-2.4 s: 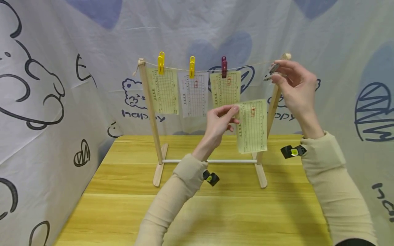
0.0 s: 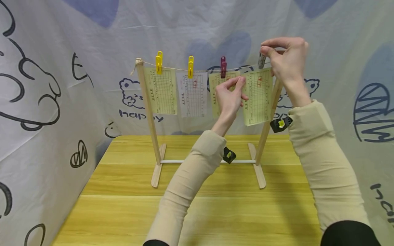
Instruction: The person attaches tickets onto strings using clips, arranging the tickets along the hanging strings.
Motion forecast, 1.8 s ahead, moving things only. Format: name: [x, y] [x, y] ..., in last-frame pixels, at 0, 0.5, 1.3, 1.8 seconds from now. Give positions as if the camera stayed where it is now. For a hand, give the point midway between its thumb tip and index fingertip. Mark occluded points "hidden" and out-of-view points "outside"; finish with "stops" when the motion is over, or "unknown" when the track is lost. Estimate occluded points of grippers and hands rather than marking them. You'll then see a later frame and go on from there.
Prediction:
right hand: [256, 49] [256, 49] [255, 56] [254, 59]

